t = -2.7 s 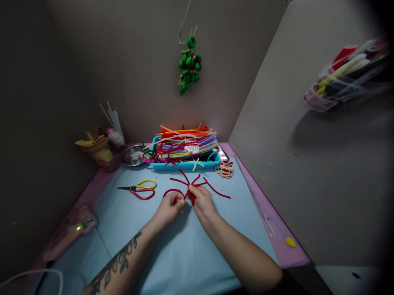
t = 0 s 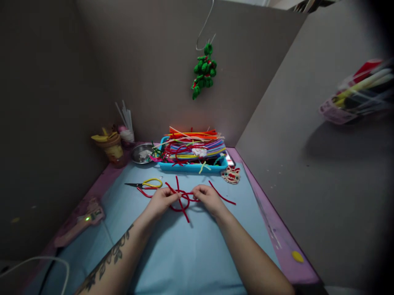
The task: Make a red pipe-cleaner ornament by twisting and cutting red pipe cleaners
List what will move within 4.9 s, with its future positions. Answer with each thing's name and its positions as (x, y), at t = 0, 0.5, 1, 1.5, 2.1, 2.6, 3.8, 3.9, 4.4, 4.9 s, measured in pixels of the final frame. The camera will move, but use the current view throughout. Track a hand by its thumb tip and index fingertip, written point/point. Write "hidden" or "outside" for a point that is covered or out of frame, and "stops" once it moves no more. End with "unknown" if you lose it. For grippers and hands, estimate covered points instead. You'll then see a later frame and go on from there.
red pipe-cleaner loop ornament: (180, 199) (185, 207) (186, 210) (184, 201) (181, 195) (182, 196) (182, 200) (182, 198) (184, 197) (178, 194)
left hand: (182, 193)/(178, 200) (189, 212)/(182, 216) (190, 222)/(184, 225) (186, 200)/(181, 206) (183, 194)/(183, 193) (181, 192)/(179, 191) (186, 204)/(179, 210) (183, 198)/(178, 205) (186, 200)/(181, 200) (179, 188)/(174, 192)
right hand: (193, 189)/(193, 192) (190, 192)/(189, 193) (186, 199)/(186, 202) (202, 185)/(196, 179) (187, 194)/(187, 195) (192, 194)/(190, 196) (191, 199)/(188, 199) (193, 195)/(194, 185) (191, 193)/(189, 189) (189, 197)/(190, 199)

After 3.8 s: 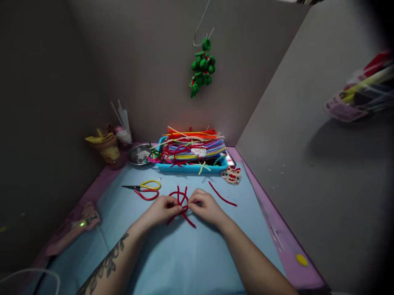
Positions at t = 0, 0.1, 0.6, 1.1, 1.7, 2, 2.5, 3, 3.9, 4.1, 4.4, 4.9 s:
red pipe-cleaner loop ornament: (182, 203) (181, 201) (183, 200) (177, 197) (177, 196) (177, 196) (184, 206) (176, 194) (182, 197) stops
left hand: (185, 208)/(178, 214) (182, 201)/(177, 208) (185, 203)/(180, 203) (178, 191)/(173, 194) (177, 191)/(173, 198) (177, 192)/(172, 200) (184, 210)/(181, 216) (175, 190)/(172, 197) (183, 195)/(180, 200) (184, 195)/(180, 198) (184, 195)/(179, 197) (179, 194)/(180, 192)
right hand: (190, 202)/(187, 202) (193, 197)/(193, 187) (190, 196)/(188, 192) (189, 200)/(190, 202) (182, 205)/(177, 207) (183, 202)/(182, 204) (194, 204)/(195, 204) (178, 212)/(174, 211) (182, 200)/(184, 192) (184, 196)/(185, 195) (183, 198)/(184, 195) (193, 194)/(191, 188)

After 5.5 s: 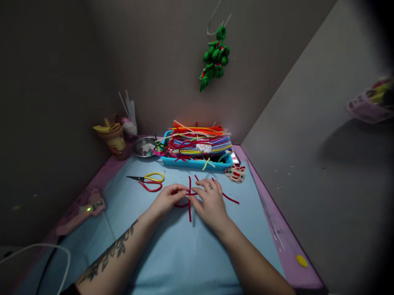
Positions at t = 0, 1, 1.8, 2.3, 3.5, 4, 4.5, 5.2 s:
short red pipe cleaner: (203, 184) (217, 188) stops
right hand: (191, 196)/(191, 193) (189, 193)/(193, 201) (189, 197)/(190, 196) (197, 185)/(195, 186) (191, 194)/(193, 196) (186, 195)/(188, 194) (188, 192)/(192, 195) (188, 193)/(191, 196)

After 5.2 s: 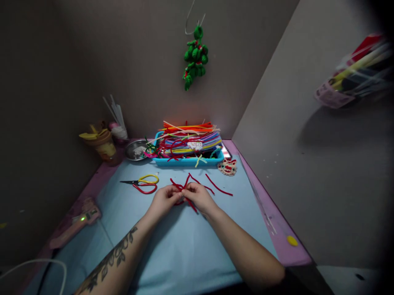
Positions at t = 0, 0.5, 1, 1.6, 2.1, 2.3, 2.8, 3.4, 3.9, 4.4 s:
left hand: (185, 194)/(181, 196) (183, 193)/(182, 196) (183, 194)/(180, 197) (181, 193)/(178, 196) (187, 197)/(186, 201) (186, 197)/(184, 200) (185, 197)/(181, 198) (183, 191)/(181, 193) (183, 190)/(181, 194) (178, 185)/(180, 188)
right hand: (181, 191)/(185, 194) (183, 194)/(184, 192) (181, 197)/(183, 194) (188, 184)/(187, 184) (182, 193)/(184, 195) (183, 193)/(183, 195) (182, 194)/(186, 197) (184, 192)/(186, 196) (182, 192)/(186, 195) (191, 182)/(195, 187)

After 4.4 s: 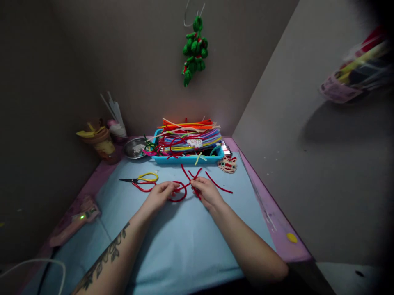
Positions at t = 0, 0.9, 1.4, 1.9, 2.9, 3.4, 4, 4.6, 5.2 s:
left hand: (177, 183)/(179, 186) (184, 190)/(180, 192) (183, 191)/(180, 191) (186, 193)/(185, 195) (185, 191)/(180, 192) (179, 188)/(170, 185) (177, 187)/(170, 183) (180, 189)/(174, 184) (182, 190)/(176, 185)
right hand: (190, 181)/(195, 185) (181, 191)/(186, 194) (181, 189)/(186, 193) (183, 189)/(187, 192) (182, 188)/(186, 192) (188, 181)/(187, 184) (185, 190)/(186, 191) (183, 194)/(182, 193) (181, 192)/(183, 192)

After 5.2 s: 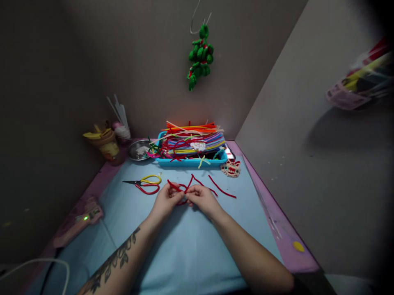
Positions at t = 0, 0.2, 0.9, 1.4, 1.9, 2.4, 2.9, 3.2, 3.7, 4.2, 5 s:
left hand: (186, 193)/(180, 188) (186, 194)/(180, 188) (189, 197)/(183, 191) (184, 191)/(180, 192) (191, 197)/(190, 196) (189, 196)/(186, 198) (190, 200)/(190, 199) (189, 195)/(186, 202) (180, 187)/(178, 192) (177, 187)/(172, 193) (184, 191)/(179, 197)
right hand: (185, 195)/(187, 196) (185, 197)/(186, 197) (188, 195)/(190, 199) (188, 192)/(191, 196) (187, 194)/(188, 197) (187, 197)/(190, 197) (188, 194)/(191, 193) (187, 195)/(192, 194) (196, 181)/(196, 184) (210, 173)/(208, 175) (184, 198)/(179, 193)

